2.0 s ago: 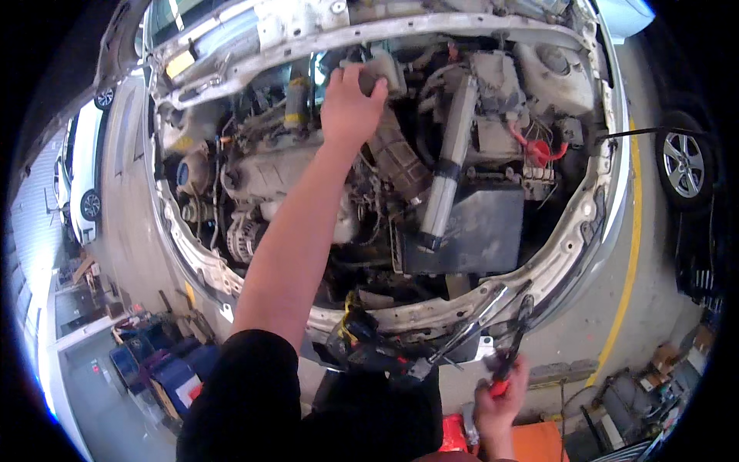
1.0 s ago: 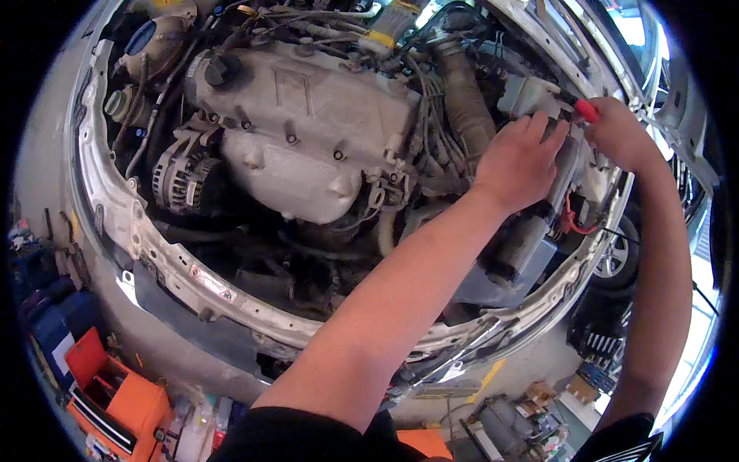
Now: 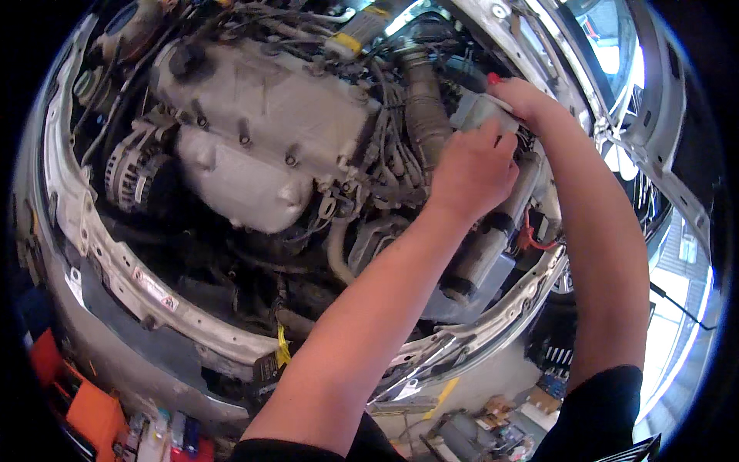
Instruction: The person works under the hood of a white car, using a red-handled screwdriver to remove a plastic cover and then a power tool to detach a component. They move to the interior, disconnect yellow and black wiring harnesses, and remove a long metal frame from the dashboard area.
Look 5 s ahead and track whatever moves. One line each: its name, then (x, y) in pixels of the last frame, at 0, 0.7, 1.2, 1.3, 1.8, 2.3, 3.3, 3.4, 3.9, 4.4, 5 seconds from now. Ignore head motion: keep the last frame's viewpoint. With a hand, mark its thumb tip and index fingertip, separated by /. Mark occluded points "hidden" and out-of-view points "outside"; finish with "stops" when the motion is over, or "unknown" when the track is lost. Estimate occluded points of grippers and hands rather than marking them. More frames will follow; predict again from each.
red-handled pliers: (491, 83) (474, 75) (468, 69) (467, 67) (466, 65) (467, 64) hidden hidden (462, 61) (465, 69) (469, 63)
right hand: (485, 100)/(489, 103) (467, 94)/(473, 92) (459, 84)/(465, 86) (458, 84)/(464, 85) (454, 82)/(460, 83) (456, 83)/(462, 86) (456, 75)/(460, 79) (457, 76)/(462, 79) (453, 76)/(454, 78) (451, 81)/(459, 80) (464, 86)/(468, 87)

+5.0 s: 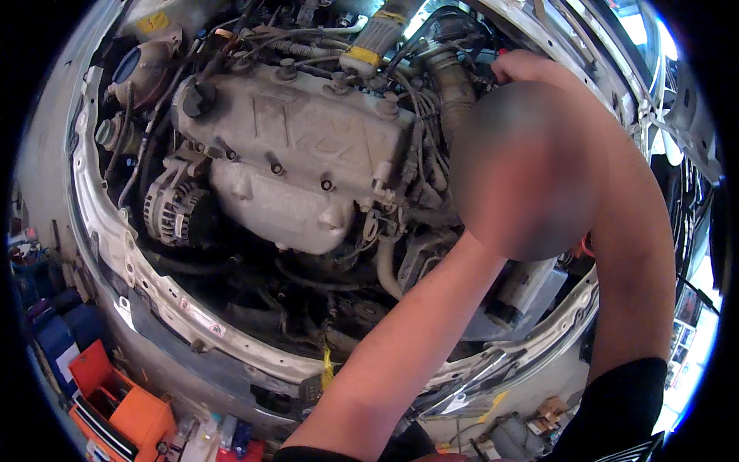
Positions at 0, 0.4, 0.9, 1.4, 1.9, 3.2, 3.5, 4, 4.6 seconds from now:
red-handled pliers: (501, 55) (506, 57) (523, 62) (521, 58) (519, 60) (515, 56) (505, 51) (506, 51) (514, 57)
left hand: (556, 171)/(550, 158) (559, 175)/(554, 158) (562, 172)/(555, 150) (568, 180)/(560, 158) (571, 187)/(563, 164) (565, 177)/(560, 166) (563, 171)/(558, 164) stops
right hand: (500, 82)/(505, 82) (504, 82)/(513, 84) (517, 78)/(520, 73) (523, 77)/(525, 76) (516, 80)/(523, 81) (504, 71)/(515, 82) (494, 63)/(506, 76) (494, 66)/(508, 74) (506, 75)/(517, 84)

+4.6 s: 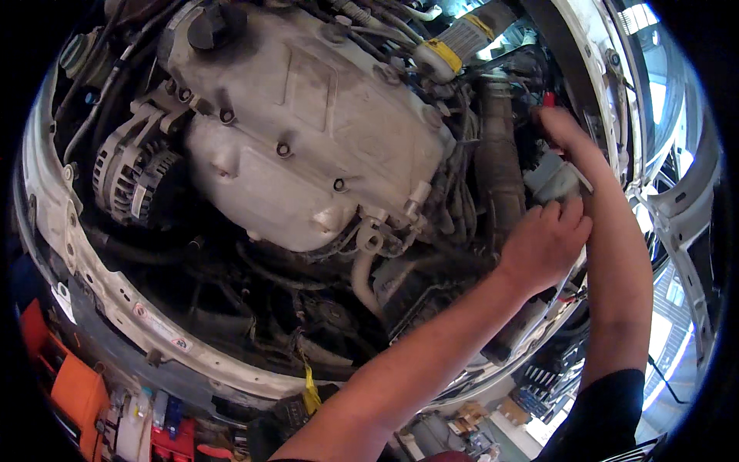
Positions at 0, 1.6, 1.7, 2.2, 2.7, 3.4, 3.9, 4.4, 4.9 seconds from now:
right hand: (532, 114)/(537, 126) (522, 101)/(527, 112) (521, 99)/(530, 114) (522, 102)/(530, 115) (529, 104)/(539, 117) (526, 104)/(534, 119) (520, 108)/(536, 116) (521, 105)/(535, 121) (525, 102)/(530, 115)

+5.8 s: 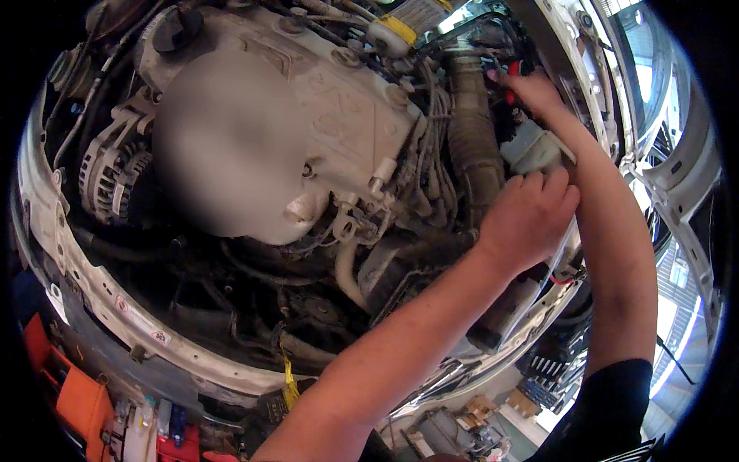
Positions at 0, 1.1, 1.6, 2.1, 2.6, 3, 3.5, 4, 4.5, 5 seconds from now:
right hand: (490, 80)/(517, 90) (495, 90)/(524, 83) (501, 90)/(517, 84) (488, 88)/(514, 76) (488, 83)/(507, 78) (485, 86)/(508, 92) (496, 81)/(504, 91) (498, 70)/(504, 86) (506, 90)/(513, 88) (514, 89)/(518, 97)

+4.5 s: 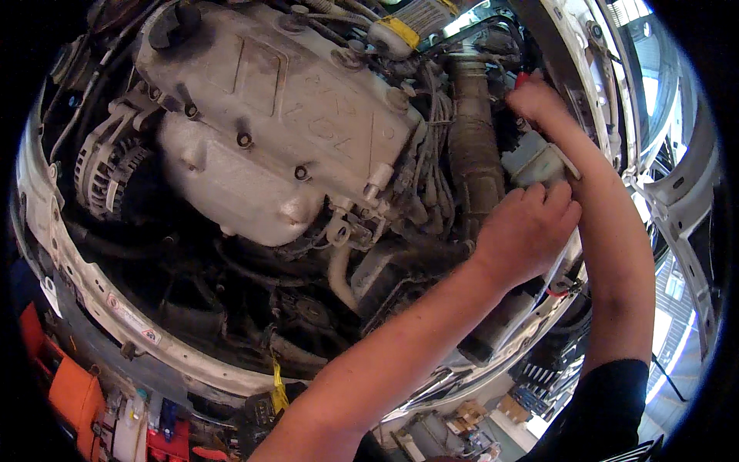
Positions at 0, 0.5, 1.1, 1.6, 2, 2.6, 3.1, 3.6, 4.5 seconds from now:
red-handled pliers: (520, 81) (529, 76) (542, 101) (586, 167) (595, 266) (570, 172) (574, 184) (596, 202) (591, 204)
translucent plastic fluid reservoir: (538, 162) (538, 157) (539, 160) (543, 165) (555, 172) (581, 173) (575, 169) (575, 178) (569, 177)
left hand: (560, 223)/(558, 217) (561, 222)/(561, 215) (563, 221)/(562, 214) (553, 218)/(554, 213) (539, 207)/(554, 189) (510, 161)/(523, 143) (498, 67)/(520, 60) (481, 31)/(487, 18) (484, 31)/(494, 18)
right hand: (509, 96)/(517, 95) (517, 96)/(521, 104) (532, 120)/(535, 117) (584, 182)/(588, 165) (573, 284)/(579, 267) (555, 199)/(573, 182) (551, 200)/(565, 181) (572, 203)/(571, 193) (567, 208)/(565, 196)

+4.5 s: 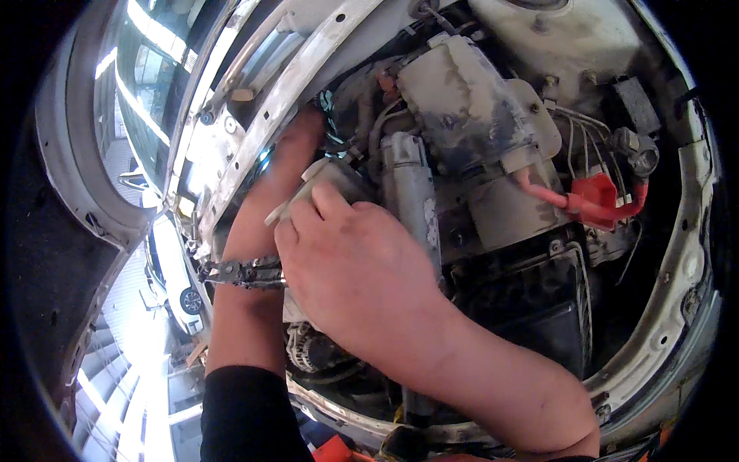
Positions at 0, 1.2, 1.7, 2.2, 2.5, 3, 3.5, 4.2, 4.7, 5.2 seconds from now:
red-handled pliers: (266, 273) (268, 273) (268, 274) (266, 277) (269, 273) (266, 278) (271, 278) (304, 241) (303, 228) (280, 241)
gray work light with yellow tape: (276, 226) (276, 226) (276, 226) (276, 226) (276, 226) (276, 226) (276, 226) (276, 226) (272, 223) (326, 380)
translucent plastic fluid reservoir: (320, 186) (321, 184) (319, 186) (320, 186) (321, 183) (320, 185) (318, 191) (326, 189) (323, 178) (299, 186)
left hand: (314, 105)/(303, 88) (316, 104)/(306, 89) (315, 100)/(305, 86) (307, 103)/(297, 91) (307, 103)/(297, 91) (307, 102)/(299, 91) (308, 108)/(302, 96) (282, 258)/(267, 250) (291, 247)/(279, 240) (360, 437)/(354, 405)
right hand: (305, 262)/(308, 243) (305, 259)/(311, 246) (305, 262)/(309, 249) (305, 268)/(309, 247) (305, 266)/(308, 246) (305, 266)/(309, 243) (317, 262)/(314, 247) (346, 244)/(318, 222) (334, 236)/(308, 217) (316, 276)/(298, 234)

